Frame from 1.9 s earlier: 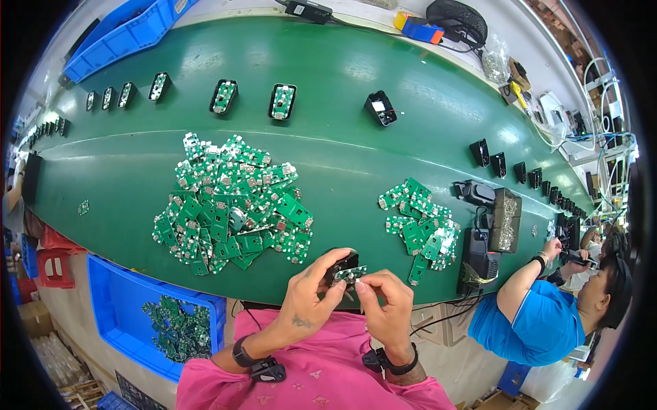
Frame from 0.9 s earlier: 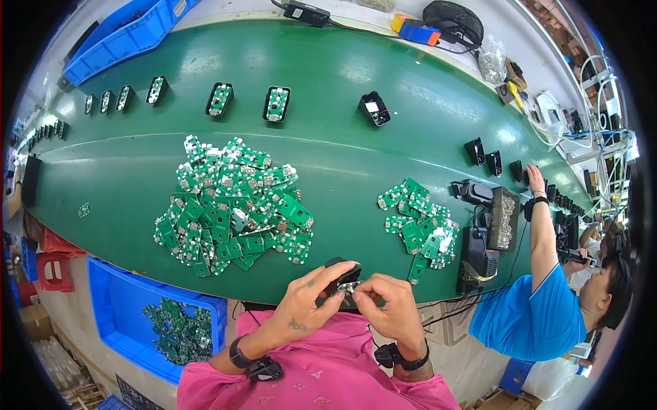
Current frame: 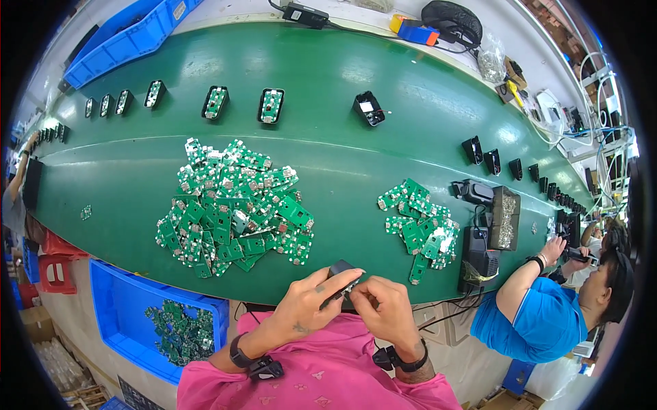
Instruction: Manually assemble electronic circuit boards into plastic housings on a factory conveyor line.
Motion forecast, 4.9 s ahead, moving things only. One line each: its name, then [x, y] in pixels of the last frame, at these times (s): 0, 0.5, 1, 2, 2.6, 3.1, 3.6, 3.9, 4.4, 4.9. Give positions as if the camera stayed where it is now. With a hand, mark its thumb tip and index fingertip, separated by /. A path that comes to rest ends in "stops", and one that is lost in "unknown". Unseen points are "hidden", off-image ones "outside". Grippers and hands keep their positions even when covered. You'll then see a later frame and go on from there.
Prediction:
black plastic housing: [344, 277] [341, 270] [344, 286] [348, 278] [348, 272] [351, 264] [338, 214] [310, 104] [300, 92] [300, 92]
green circuit board: [350, 288] [348, 278] [353, 299] [348, 278] [348, 271] [342, 247] [333, 216] [311, 102] [300, 89] [300, 89]
black plastic housing: [369, 110] [369, 110] [369, 110] [369, 110] [369, 110] [369, 110] [369, 110] [369, 110] [357, 93] [309, 262]
left hand: [338, 299]/[357, 271] [333, 289]/[337, 255] [340, 294]/[356, 261] [339, 274]/[344, 252] [337, 264]/[340, 244] [336, 268]/[341, 248] [322, 254]/[314, 226] [323, 269]/[325, 256] [325, 278]/[325, 255] [305, 270]/[302, 239]
right hand: [355, 296]/[356, 295] [356, 279]/[356, 275] [366, 283]/[362, 290] [349, 277]/[361, 290] [347, 269]/[356, 239] [345, 267]/[351, 243] [344, 211]/[345, 193] [312, 106]/[322, 101] [355, 127]/[368, 112] [384, 227]/[392, 198]

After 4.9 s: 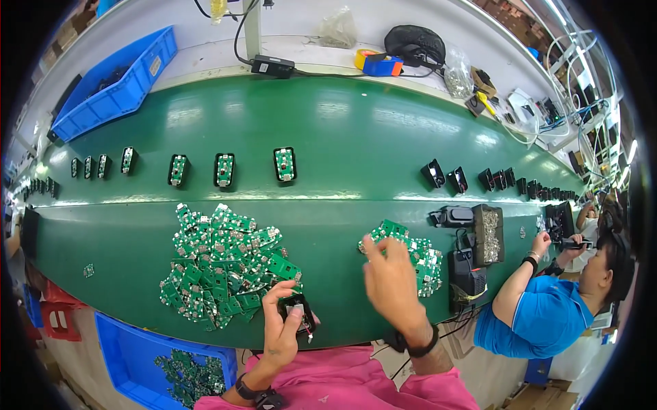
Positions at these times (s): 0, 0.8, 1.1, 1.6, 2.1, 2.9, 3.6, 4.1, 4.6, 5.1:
black plastic housing: [297, 313] [283, 312] [306, 311] [312, 315] [314, 314] [319, 318] [317, 316] [315, 310] [322, 315] [309, 306]
green circuit board: hidden [344, 337] [340, 309] [323, 310] [323, 315] [327, 318] [329, 322] [325, 313] [333, 316] [321, 322]
left hand: [299, 315]/[293, 289] [305, 314]/[307, 312] [327, 314]/[327, 308] [334, 315]/[319, 292] [328, 321]/[324, 286] [331, 321]/[331, 290] [327, 330]/[337, 295] [324, 318]/[320, 283] [333, 325]/[330, 290] [323, 312]/[326, 290]
right hand: [367, 268]/[371, 241] [346, 341]/[336, 335] [340, 317]/[338, 297] [343, 314]/[336, 301] [345, 318]/[335, 309] [339, 315]/[339, 313] [341, 325]/[346, 324] [344, 312]/[345, 310] [351, 310]/[351, 312] [337, 319]/[342, 324]

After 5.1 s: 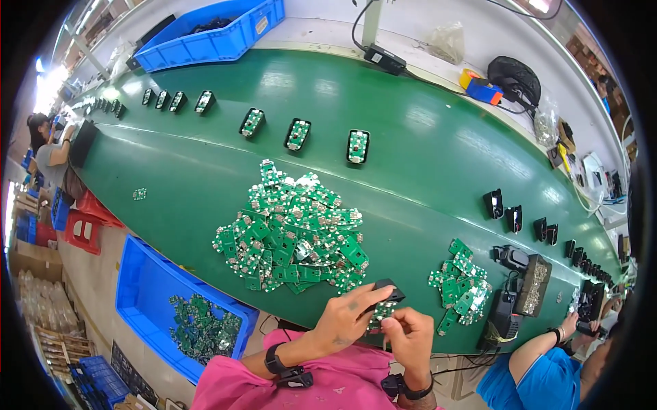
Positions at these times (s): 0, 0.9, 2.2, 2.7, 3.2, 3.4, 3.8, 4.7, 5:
black plastic housing: [386, 296] [382, 297] [418, 159] stops
green circuit board: [381, 316] [382, 297] [418, 157] stops
black plastic housing: [494, 204] [494, 204] [484, 203] [374, 309] [377, 303] [384, 300] [380, 309] [391, 296] [393, 298]
green circuit board: hidden hidden hidden hidden [448, 298] [417, 318] [390, 316] [386, 305] [387, 307]
left hand: [374, 308]/[389, 287] [376, 301]/[379, 285] [377, 302]/[379, 291] [378, 320]/[382, 290] [380, 315]/[382, 314] [390, 318]/[393, 313] [382, 321]/[390, 296] [381, 312]/[389, 281] [382, 314]/[395, 286]
right hand: [385, 318]/[387, 324] [388, 302]/[394, 283] [478, 204]/[489, 200] [398, 313]/[415, 289] [452, 303]/[461, 286] [426, 318]/[431, 301] [399, 314]/[404, 302] [392, 313]/[391, 304] [396, 312]/[392, 310]

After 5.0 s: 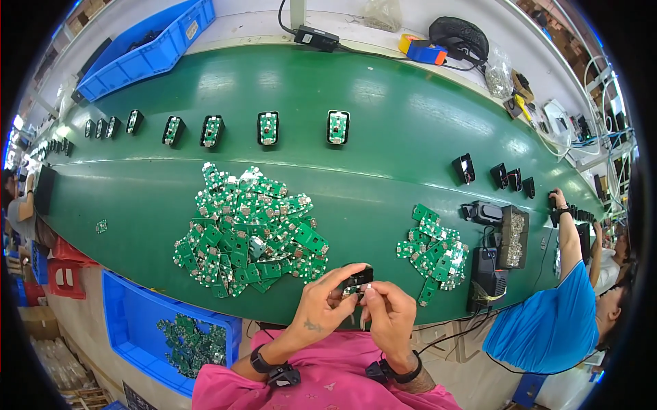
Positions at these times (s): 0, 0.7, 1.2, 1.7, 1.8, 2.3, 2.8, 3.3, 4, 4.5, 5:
black plastic housing: [356, 280] [355, 282] [348, 277] [348, 283] [350, 281] [353, 280] [350, 279] [346, 279] [356, 289] [364, 301] [351, 287]
green circuit board: [357, 289] [358, 295] [353, 287] [352, 293] [349, 290] [348, 296] [349, 281] [347, 279] hidden hidden [350, 286]
left hand: [354, 297]/[361, 265] [348, 305]/[367, 275] [342, 296]/[355, 267] [347, 309]/[352, 270] [347, 305]/[356, 268] [336, 289]/[352, 263] [342, 289]/[346, 265] [341, 278]/[343, 261] [350, 296]/[357, 285] [355, 304]/[366, 301] [341, 275]/[345, 272]
right hand: [368, 292]/[364, 291] [363, 306]/[366, 306] [356, 296]/[360, 298] [359, 294]/[359, 293] [355, 293]/[356, 295] [351, 301]/[356, 307] [357, 288]/[363, 296] [350, 285]/[355, 257] [354, 292]/[365, 279] [358, 302]/[368, 293] [338, 315]/[365, 263]

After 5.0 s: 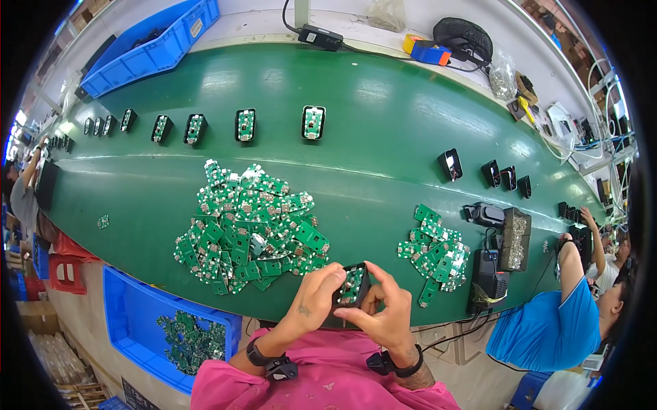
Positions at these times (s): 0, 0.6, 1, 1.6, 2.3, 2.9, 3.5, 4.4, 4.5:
black plastic housing: [351, 286] [369, 168] [359, 129] stops
green circuit board: [350, 285] [368, 167] [359, 128] stops
black plastic housing: [450, 165] [450, 165] [450, 165] [358, 295] [352, 299] [348, 287] [336, 280] [353, 283] [355, 285]
green circuit board: [428, 292] [428, 292] [428, 292] [428, 292] [431, 292] [383, 309] [376, 297] [357, 295] [357, 295]
left hand: [341, 274]/[345, 271] [351, 289]/[349, 270] [347, 290]/[349, 279] [354, 308]/[352, 272] [345, 318]/[349, 308] [352, 305]/[353, 304] [342, 294]/[348, 292] [358, 320]/[351, 268] [359, 319]/[351, 268]
right hand: [337, 314]/[365, 262] [366, 190]/[372, 150] [398, 156]/[421, 124] [342, 305]/[351, 283] [425, 294]/[433, 299] [386, 305]/[390, 281] [379, 305]/[373, 312] [366, 298]/[372, 288] [366, 297]/[373, 288]

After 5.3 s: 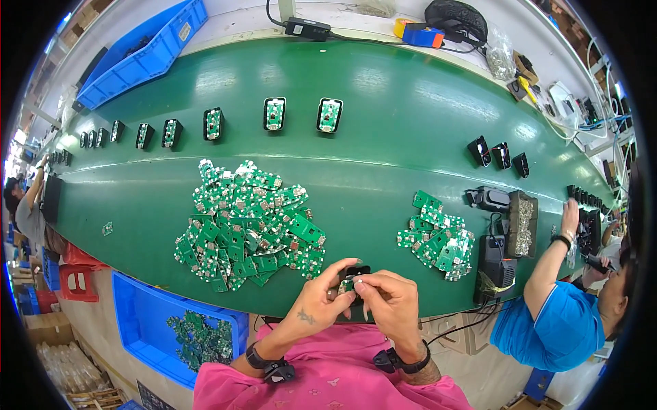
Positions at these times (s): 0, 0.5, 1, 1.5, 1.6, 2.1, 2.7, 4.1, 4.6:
black plastic housing: [354, 277] [348, 269] [350, 275] [353, 276] [353, 275] [347, 267] [346, 264] [354, 262] [350, 265]
green circuit board: [351, 286] [350, 279] [354, 285] [356, 286] [356, 286] [348, 280] [349, 281] [350, 284] [345, 272]
left hand: [352, 294]/[354, 260] [346, 290]/[341, 251] [346, 296]/[343, 254] [347, 296]/[348, 254] [347, 296]/[349, 253] [342, 286]/[343, 249] [348, 295]/[343, 254] [333, 274]/[348, 246] [340, 275]/[343, 247]
right hand: [360, 286]/[357, 279] [364, 284]/[364, 284] [361, 294]/[363, 296] [363, 294]/[365, 296] [363, 293]/[365, 295] [357, 284]/[359, 286] [364, 281]/[366, 277] [359, 285]/[364, 291] [357, 273]/[367, 282]

